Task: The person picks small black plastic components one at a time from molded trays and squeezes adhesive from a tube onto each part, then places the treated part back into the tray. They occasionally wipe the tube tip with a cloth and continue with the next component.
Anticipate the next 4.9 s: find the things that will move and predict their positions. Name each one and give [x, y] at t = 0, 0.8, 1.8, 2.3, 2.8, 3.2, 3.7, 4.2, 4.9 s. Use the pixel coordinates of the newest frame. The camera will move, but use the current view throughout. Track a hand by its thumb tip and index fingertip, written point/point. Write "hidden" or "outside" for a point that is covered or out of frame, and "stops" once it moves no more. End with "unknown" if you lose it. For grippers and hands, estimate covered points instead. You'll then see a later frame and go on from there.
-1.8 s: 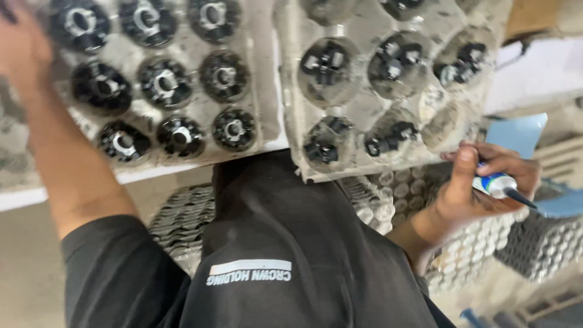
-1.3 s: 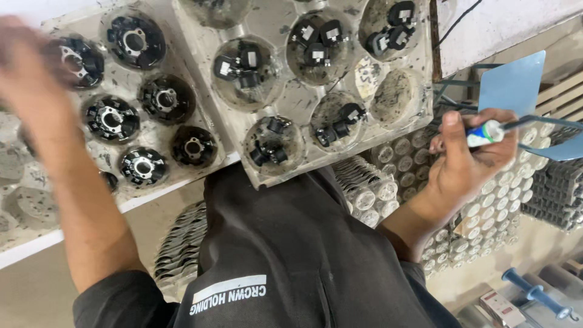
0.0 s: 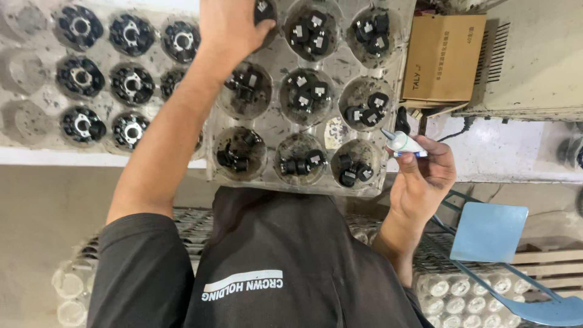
white adhesive tube: [405, 145] [388, 167] [301, 187] [303, 189] [303, 188] [305, 189] [302, 186] [343, 189] [362, 208]
small black plastic component: hidden [259, 67] [258, 137] [258, 138] [260, 143] [264, 156] [260, 153] [268, 57] [279, 44]
right hand: [407, 153]/[422, 142] [384, 181]/[408, 176] [295, 189]/[317, 202] [300, 193]/[313, 204] [300, 191]/[319, 203] [305, 192]/[319, 203] [303, 190]/[313, 202] [335, 198]/[369, 213] [361, 213]/[387, 223]

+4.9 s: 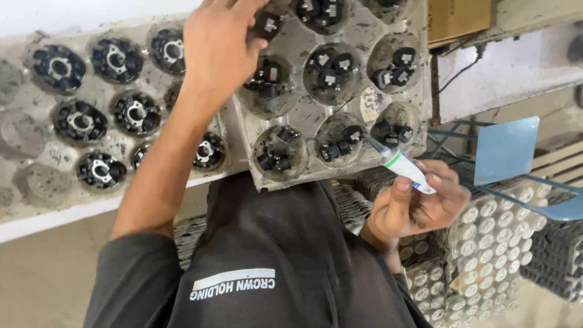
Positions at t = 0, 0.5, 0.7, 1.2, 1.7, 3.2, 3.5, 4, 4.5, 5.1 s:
white adhesive tube: [405, 169] [359, 161] [369, 161] [470, 153] [504, 140] outside outside outside outside outside
left hand: [264, 46]/[264, 12] [349, 185]/[341, 161] [359, 178]/[350, 164] [455, 163]/[444, 153] [492, 138]/[487, 132] [568, 86]/[567, 76] outside/[581, 51] outside outside outside
right hand: [407, 175]/[436, 178] [370, 169]/[384, 160] [379, 170]/[394, 158] [472, 167]/[489, 150] [493, 153]/[505, 132] outside outside outside outside outside

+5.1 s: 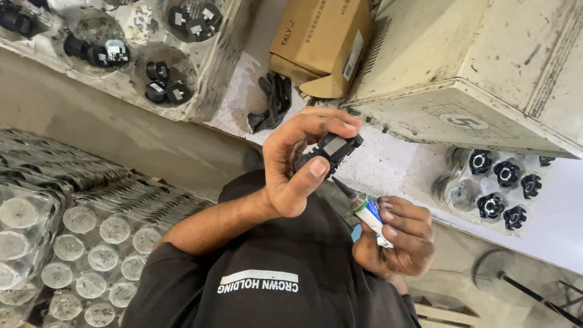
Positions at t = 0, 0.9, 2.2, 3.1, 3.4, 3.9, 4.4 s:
white adhesive tube: [370, 215] [348, 213] [321, 199] [326, 150] [231, 75] [167, 33] [186, 38]
black stator with metal ring: [332, 150] [307, 146] [266, 145] [106, 120] outside outside outside
left hand: [324, 162]/[343, 136] [302, 149]/[322, 130] [238, 119]/[279, 117] [63, 116]/[101, 92] outside unknown
right hand: [365, 219]/[390, 228] [351, 218]/[359, 225] [316, 200]/[334, 211] [322, 155]/[352, 156] [224, 79]/[256, 81] [159, 36]/[184, 36] [180, 43]/[203, 40]

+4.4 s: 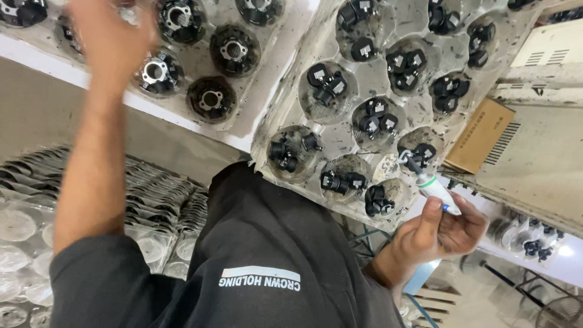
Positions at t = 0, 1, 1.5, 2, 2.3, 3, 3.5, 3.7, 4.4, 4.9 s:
white adhesive tube: [437, 192] [427, 200] [426, 199] [416, 198] [422, 196] [433, 202] [417, 218] [414, 220] [413, 220] [428, 218]
small black plastic component: hidden hidden hidden hidden hidden [378, 27] [391, 170] [391, 172] [387, 171] [387, 175]
left hand: [178, 32]/[181, 7] [314, 100]/[315, 77] [332, 42]/[332, 17] unknown
right hand: [438, 200]/[463, 204] [427, 207]/[447, 209] [423, 204]/[446, 207] [414, 205]/[434, 207] [418, 203]/[439, 206] [426, 209]/[452, 213] [412, 220]/[439, 238] [408, 222]/[432, 240] [410, 221]/[432, 242] [422, 216]/[447, 238]

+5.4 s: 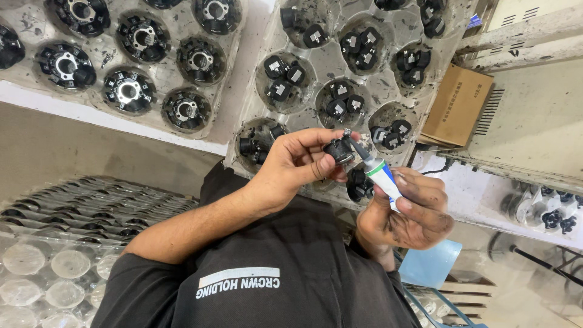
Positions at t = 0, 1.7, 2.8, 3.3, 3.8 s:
white adhesive tube: [383, 180] [446, 113] [432, 93] [420, 98] [419, 100]
small black plastic component: [339, 150] hidden outside stops
small black plastic component: hidden hidden [387, 46] [375, 53] [368, 57]
left hand: [332, 160]/[348, 137] [287, 15]/outside [371, 70]/[388, 27] [363, 77]/[378, 36] [363, 81]/[368, 39]
right hand: [380, 180]/[405, 199] [448, 123]/[479, 126] [428, 98]/[463, 106] [418, 98]/[452, 112] [415, 102]/[451, 115]

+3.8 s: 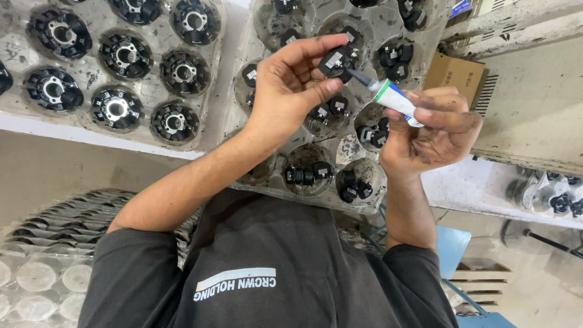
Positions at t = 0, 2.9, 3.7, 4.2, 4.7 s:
white adhesive tube: [396, 100] [431, 111] [379, 127] [370, 152] [367, 150]
small black plastic component: [336, 64] hidden [266, 24] stops
small black plastic component: hidden [283, 5] [307, 102] [316, 111] [319, 109]
left hand: [340, 85]/[339, 42] outside [313, 116]/[311, 84] [316, 124]/[319, 92] [312, 123]/[322, 88]
right hand: [393, 102]/[430, 114] [433, 121]/[461, 120] [374, 135]/[407, 132] [365, 154]/[396, 164] [362, 150]/[391, 165]

